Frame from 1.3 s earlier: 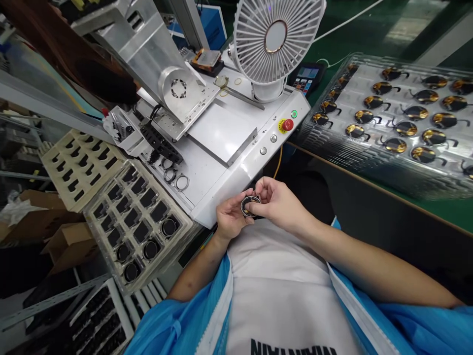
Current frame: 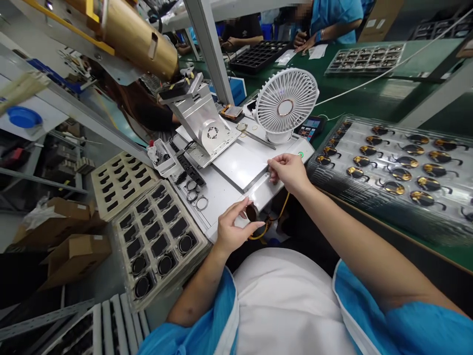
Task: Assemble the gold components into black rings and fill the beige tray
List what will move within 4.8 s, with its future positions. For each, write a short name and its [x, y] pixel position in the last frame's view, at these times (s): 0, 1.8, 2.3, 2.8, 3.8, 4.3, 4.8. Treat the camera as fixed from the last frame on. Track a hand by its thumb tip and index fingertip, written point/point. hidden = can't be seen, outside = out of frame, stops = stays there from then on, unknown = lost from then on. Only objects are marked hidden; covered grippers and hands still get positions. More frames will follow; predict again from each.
black ring: hidden [202, 91] [202, 91] [202, 91] [299, 136] [298, 179] [273, 222]
black ring: [186, 243] [186, 243] [186, 243] [178, 251] [199, 87] [191, 77] [191, 77]
left hand: [259, 224]/[247, 198] [267, 230]/[268, 221] [197, 273]/[194, 243] [181, 254]/[182, 258] [227, 128]/[215, 97] [219, 212]/[215, 168] [271, 236]/[268, 212]

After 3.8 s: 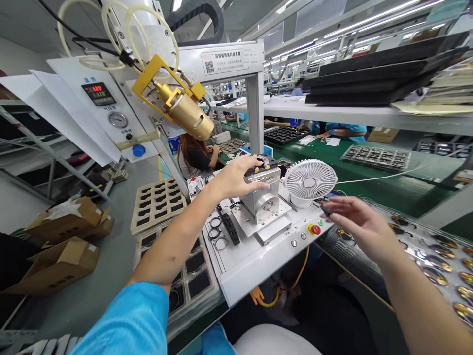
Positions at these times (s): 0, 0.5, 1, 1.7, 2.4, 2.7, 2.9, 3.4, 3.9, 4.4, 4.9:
black ring: [325, 208] [319, 246] [293, 285] [282, 298] [287, 305] [281, 305] [275, 297] [276, 305] [289, 309] [288, 316] [278, 293]
round gold and black component: [346, 233] [346, 233] [346, 233] [346, 233] [302, 286] [290, 284] [282, 266] [272, 264] [288, 264] [290, 274] [285, 286]
left hand: [269, 188]/[263, 166] [254, 254]/[259, 217] [290, 302]/[288, 272] [283, 304]/[281, 285] [285, 313]/[294, 284] [279, 311]/[287, 284] [275, 306]/[280, 274] [285, 329]/[270, 270] [298, 339]/[289, 283] [294, 341]/[288, 278] [280, 313]/[274, 278]
right hand: [329, 215]/[328, 202] [311, 248]/[317, 224] [292, 307]/[293, 277] [350, 227]/[349, 226] [306, 285]/[298, 289] [296, 287]/[297, 298] [289, 232]/[295, 238] [287, 242]/[296, 253] [287, 264]/[283, 268] [287, 271]/[292, 278] [279, 291]/[291, 290]

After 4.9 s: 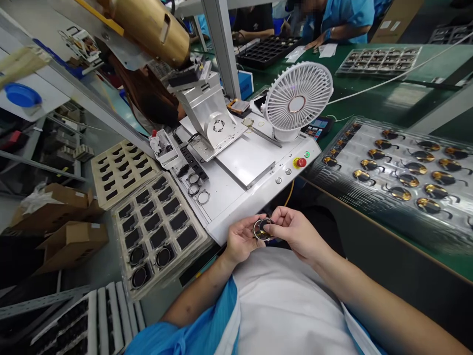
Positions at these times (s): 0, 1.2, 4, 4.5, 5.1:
black ring: [163, 255] [163, 255] hidden [157, 264] [149, 229]
left hand: [264, 245]/[257, 218] [267, 248]/[256, 222] [255, 248]/[259, 238] [176, 273]/[167, 269] [157, 232]/[158, 230]

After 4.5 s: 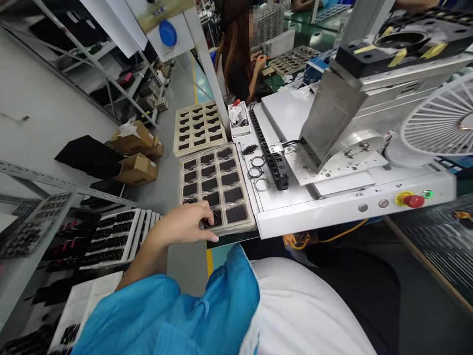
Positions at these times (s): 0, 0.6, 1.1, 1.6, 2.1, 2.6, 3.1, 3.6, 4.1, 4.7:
black ring: [400, 41] [400, 41] hidden outside [398, 216] [354, 258] [337, 254] [336, 257] [334, 260] [321, 254]
black ring: [208, 219] [229, 190] [382, 36] [450, 7] outside outside hidden hidden hidden hidden
round gold and black component: outside outside outside outside outside outside outside [417, 232] [363, 244] [350, 242]
left hand: [219, 235]/[211, 227] [228, 194]/[227, 193] [342, 84]/[329, 93] [427, 83]/[400, 51] [323, 207]/[350, 158] [348, 266]/[347, 239] [338, 260]/[337, 238] [336, 268]/[339, 238] [327, 274]/[338, 233] [316, 261]/[329, 234]

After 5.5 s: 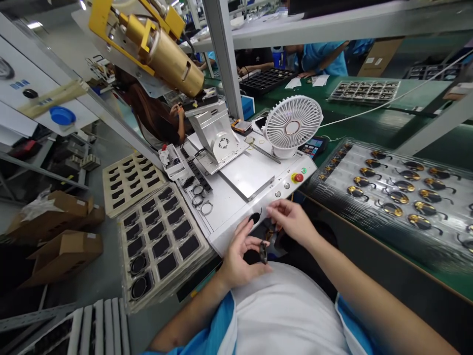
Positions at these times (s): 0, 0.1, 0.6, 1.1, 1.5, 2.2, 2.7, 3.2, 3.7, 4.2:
black ring: [263, 253] [273, 258] [274, 261] [260, 246] [255, 241] [257, 242] [259, 239] [251, 221] stops
round gold and black component: [254, 218] [264, 218] [271, 217] [273, 225] [257, 240] [258, 241] [260, 238] [251, 221] stops
left hand: [272, 274]/[253, 221] [281, 278]/[263, 222] [281, 285]/[273, 232] [267, 268]/[255, 228] [258, 259]/[251, 230] [260, 259]/[249, 231] [263, 257]/[252, 231] [258, 232]/[251, 210] [265, 237]/[245, 202] [263, 235]/[247, 204]
right hand: [265, 205]/[269, 205] [264, 221]/[261, 214] [268, 221]/[272, 221] [270, 226]/[275, 227] [253, 245]/[267, 237] [253, 242]/[266, 233] [251, 240]/[267, 240] [265, 175]/[276, 180] [257, 218]/[265, 223] [255, 221]/[261, 227]

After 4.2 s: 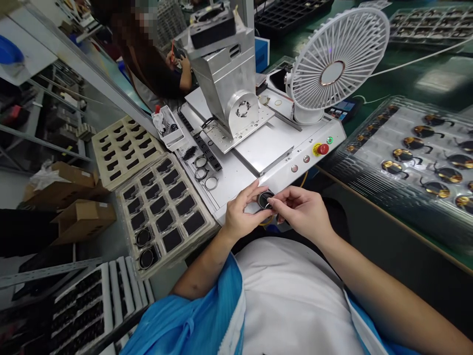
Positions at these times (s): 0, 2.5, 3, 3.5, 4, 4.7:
black ring: hidden [232, 19] [235, 23] outside [338, 183] [328, 185]
black ring: [143, 237] [172, 200] [169, 129] [223, 30] [227, 36] [229, 42]
left hand: [275, 213]/[259, 180] [174, 213]/[162, 215] [149, 137]/[156, 138] [237, 4]/[222, 42] [242, 50]/[242, 35] [237, 86]/[242, 37]
right hand: [267, 200]/[273, 205] [308, 52]/[313, 56] [239, 42]/[224, 36] [327, 14]/outside [347, 186]/[338, 173] [333, 187]/[324, 178]

